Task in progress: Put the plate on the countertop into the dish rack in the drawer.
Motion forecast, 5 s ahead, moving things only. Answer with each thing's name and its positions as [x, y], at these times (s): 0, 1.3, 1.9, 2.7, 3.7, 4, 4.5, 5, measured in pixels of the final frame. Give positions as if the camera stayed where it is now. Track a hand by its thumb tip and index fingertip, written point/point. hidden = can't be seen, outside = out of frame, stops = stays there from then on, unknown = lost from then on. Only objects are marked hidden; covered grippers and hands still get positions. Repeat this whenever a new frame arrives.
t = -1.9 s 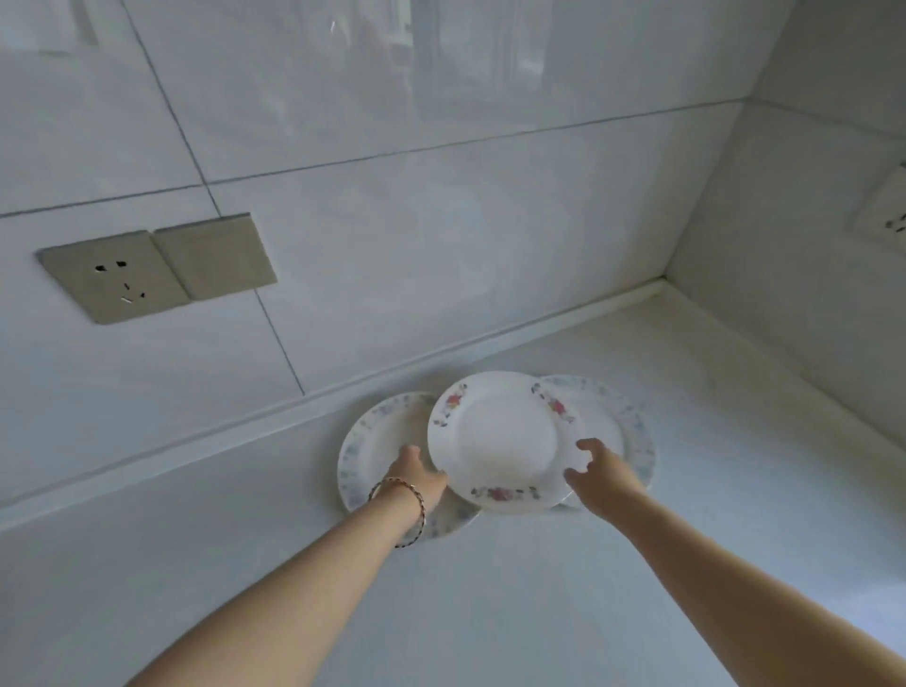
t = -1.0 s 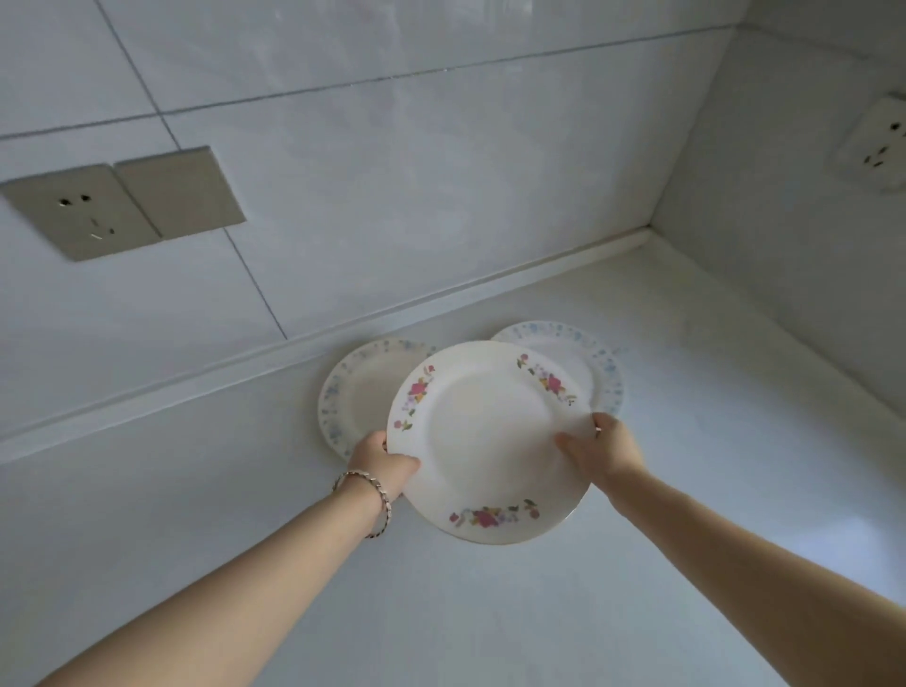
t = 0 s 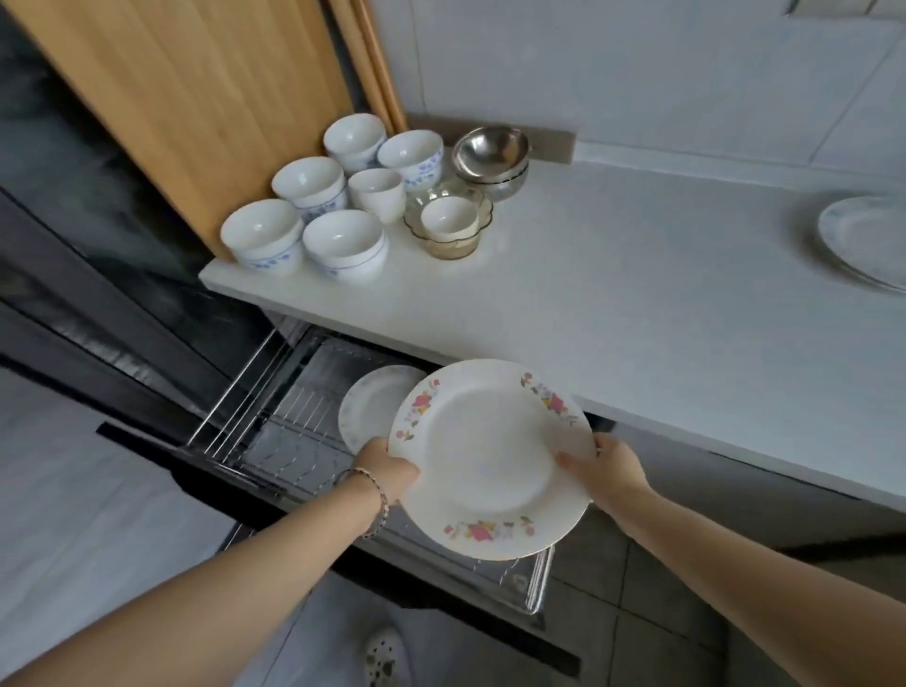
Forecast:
white plate with pink flowers: [491, 458] [369, 392] [367, 389] [367, 393] [440, 401] stops
white plate with blue floral rim: [871, 242] [871, 242] [871, 242] [871, 242] [871, 242] [871, 242] [871, 242] [898, 248]
left hand: [409, 472]/[420, 460] [343, 397]/[344, 392] [353, 397]/[357, 390] [359, 407]/[357, 393] [632, 474]/[634, 490] [874, 473]/[899, 490] outside [852, 243]/[805, 236]
right hand: [560, 451]/[570, 443] [405, 437]/[421, 440] [399, 439]/[413, 442] [403, 453]/[418, 461] [738, 562]/[730, 555] outside outside outside

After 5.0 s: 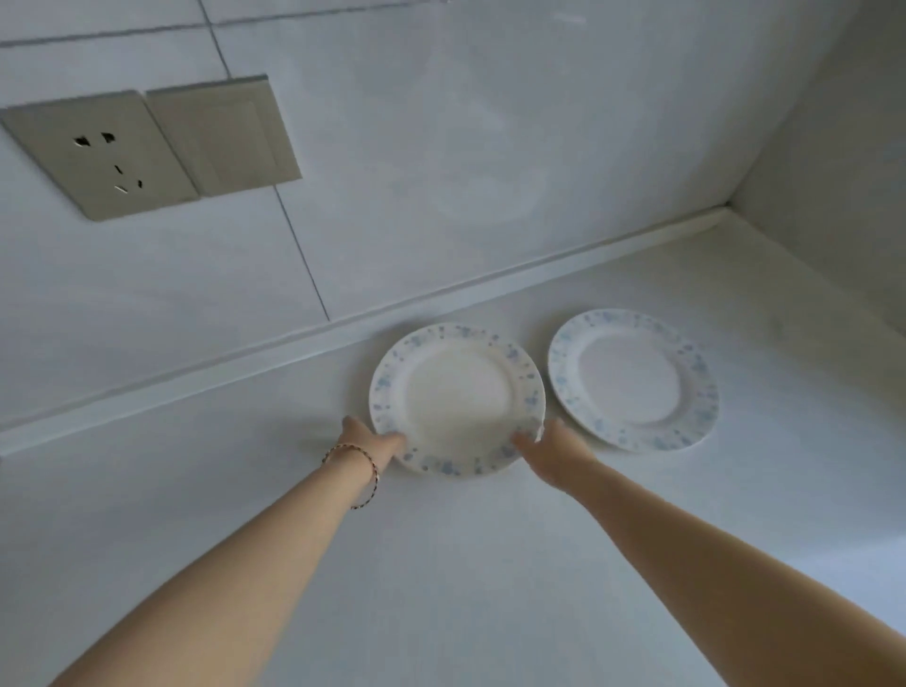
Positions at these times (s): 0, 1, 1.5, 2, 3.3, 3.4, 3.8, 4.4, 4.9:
white plate with blue floral rim: [457, 398] outside outside hidden outside outside outside stops
left hand: [410, 439]/[371, 430] outside unknown
right hand: [512, 435]/[531, 427] outside outside outside outside outside outside outside outside/[757, 662]

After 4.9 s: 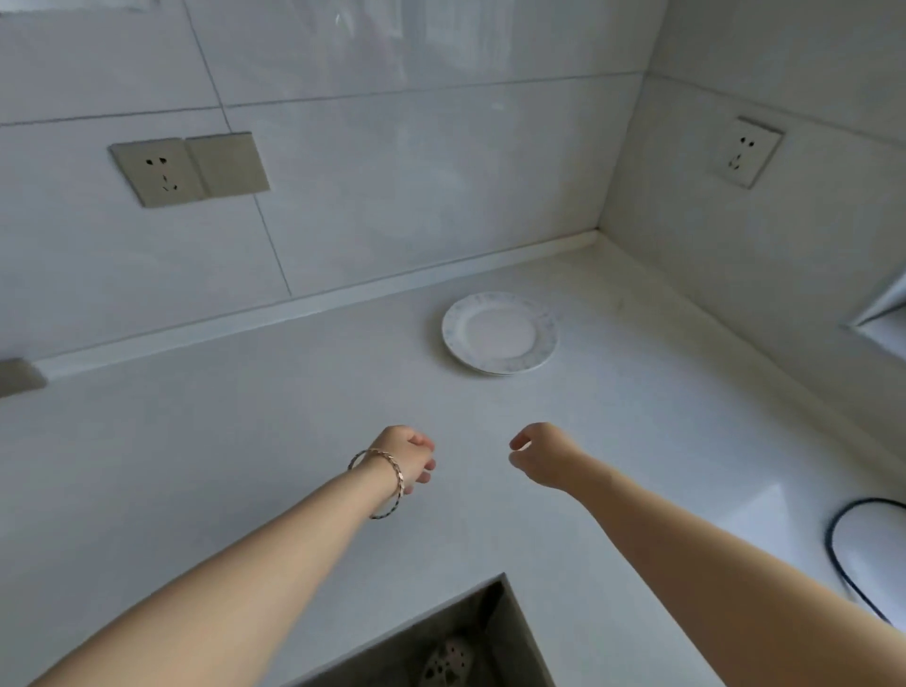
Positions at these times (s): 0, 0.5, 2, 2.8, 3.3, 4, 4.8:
white plate with blue floral rim: [500, 333] [498, 327] outside outside outside outside outside
left hand: [423, 447]/[435, 445] [460, 340]/[447, 339] outside outside outside outside outside
right hand: [516, 453]/[511, 446] [539, 340]/[555, 342] outside outside outside outside outside

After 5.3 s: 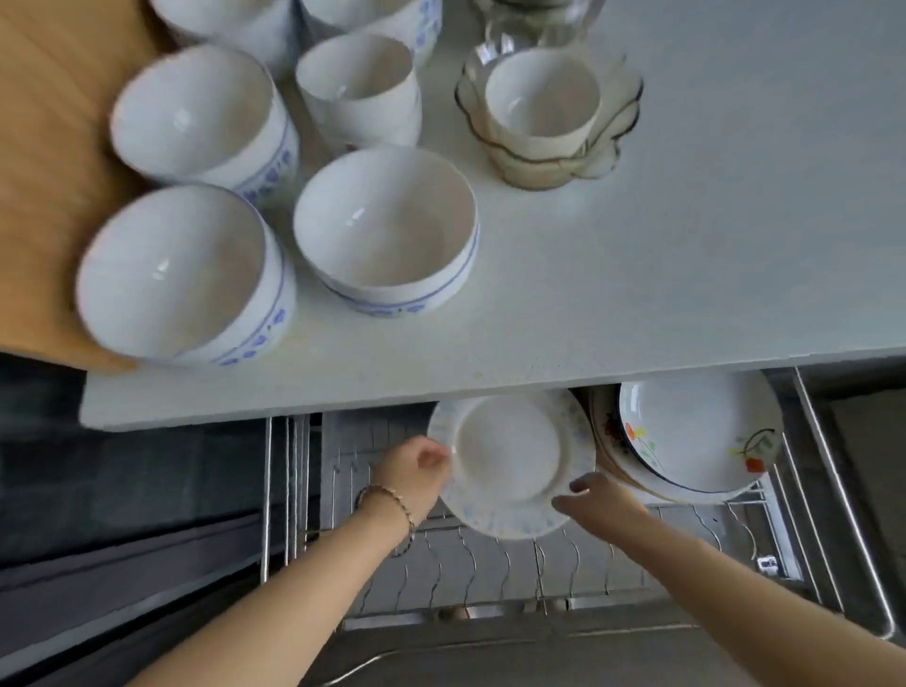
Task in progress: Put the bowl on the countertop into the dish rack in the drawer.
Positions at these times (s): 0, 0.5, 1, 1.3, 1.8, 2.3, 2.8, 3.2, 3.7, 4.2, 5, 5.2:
stacked white bowls with blue flowers: [386, 229] [401, 236] [577, 448] [712, 602] [734, 561] [730, 555] [738, 552] [754, 552] [772, 551] [768, 535] stops
scalloped glass dish with small white bowl: [545, 110] [545, 110] [545, 110] [545, 110] [545, 110] [545, 110] [545, 110] [545, 110] [545, 110] [545, 110] [504, 387] [441, 524]
left hand: [446, 456]/[452, 459] [360, 253]/[352, 262] [524, 493]/[516, 405] [664, 615]/[675, 553] [658, 543]/[653, 531] [623, 547]/[620, 541] [610, 541]/[609, 533] [589, 550]/[589, 543] [599, 517]/[607, 511] [430, 257]/[457, 244] [467, 466]/[417, 374] [420, 629]/[363, 519]
right hand: [554, 501]/[568, 494] [427, 241]/[457, 220] [693, 490]/[661, 406] [803, 595]/[771, 560] [821, 559]/[795, 530] [812, 546]/[784, 512] [691, 546]/[726, 502] [726, 571]/[713, 560] [720, 562]/[725, 550] [569, 199]/[575, 222] [597, 444]/[573, 385] [531, 569]/[507, 481]

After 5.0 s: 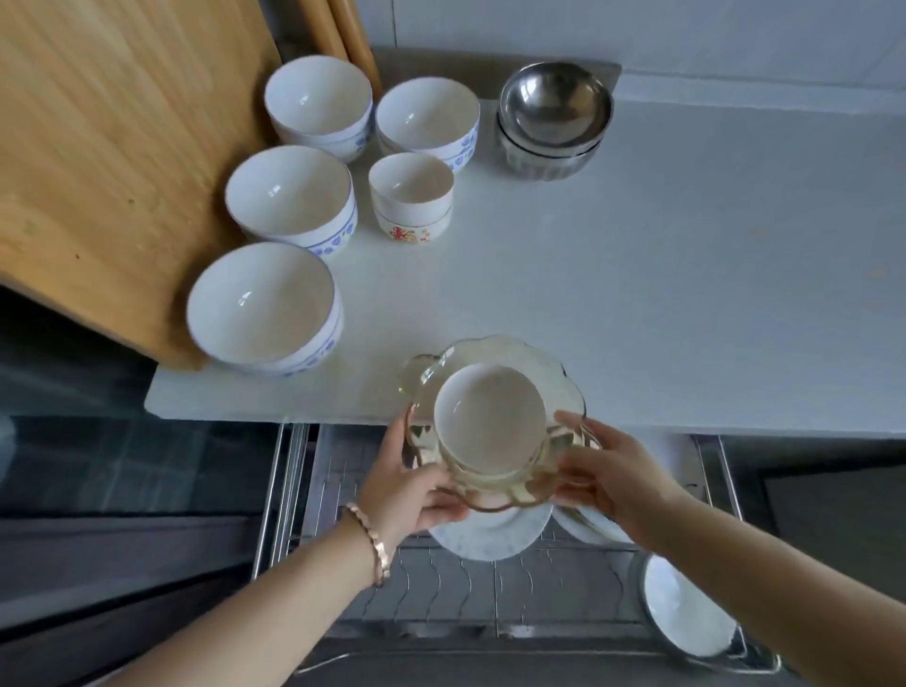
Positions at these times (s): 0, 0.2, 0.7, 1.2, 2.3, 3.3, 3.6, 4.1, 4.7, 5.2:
scalloped glass dish with small white bowl: [491, 422] [433, 520] [344, 468] [348, 450] [364, 450] stops
stacked white bowls with blue flowers: [265, 307] [265, 307] [265, 307] [265, 307] [265, 307] [580, 541] [708, 623] [703, 610] stops
left hand: [461, 474]/[430, 403] [411, 594]/[375, 509] [336, 531]/[306, 483] [352, 487]/[344, 480] [291, 437]/[291, 415] [513, 559]/[522, 495] [653, 621]/[641, 574] [658, 609]/[645, 569] [670, 603]/[641, 564] [680, 612]/[651, 563]
right hand: [554, 469]/[541, 425] [498, 555]/[487, 490] [436, 532]/[435, 512] [451, 512]/[438, 502] [388, 472]/[376, 469] [640, 570]/[619, 508] [769, 625]/[756, 625] [771, 614]/[753, 593] [744, 573]/[715, 549] [743, 571]/[715, 547]

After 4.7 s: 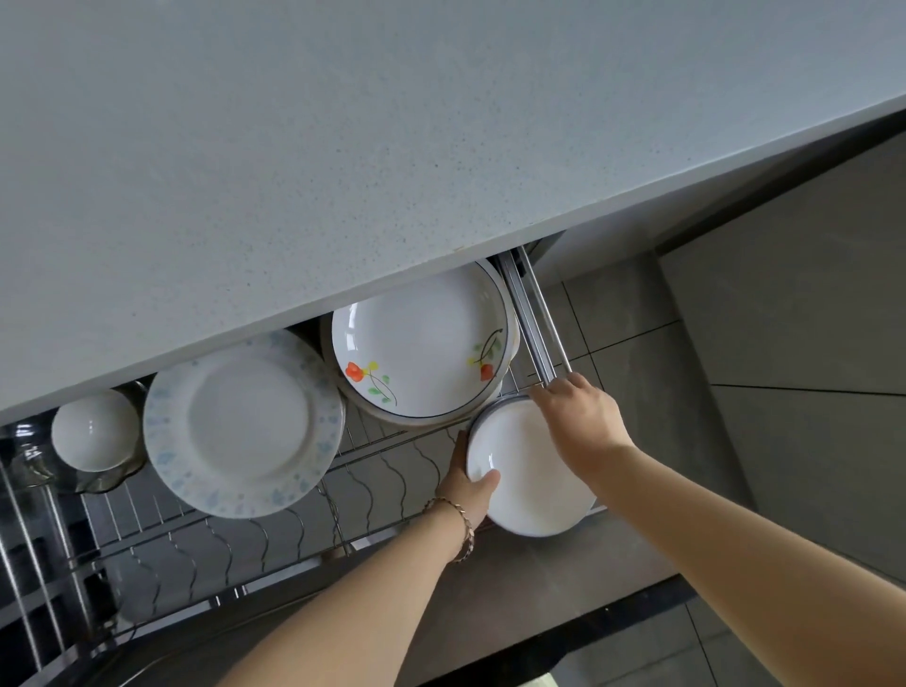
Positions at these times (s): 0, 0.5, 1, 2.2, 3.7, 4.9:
stacked white bowls with blue flowers: outside outside outside outside [388, 502] outside
left hand: [496, 475]/[473, 435] [502, 483]/[481, 431] [330, 478]/[344, 478] outside [359, 521]/[356, 471] outside
right hand: [569, 414]/[541, 395] [568, 412]/[541, 392] [418, 425]/[406, 407] outside [428, 471]/[423, 434] outside

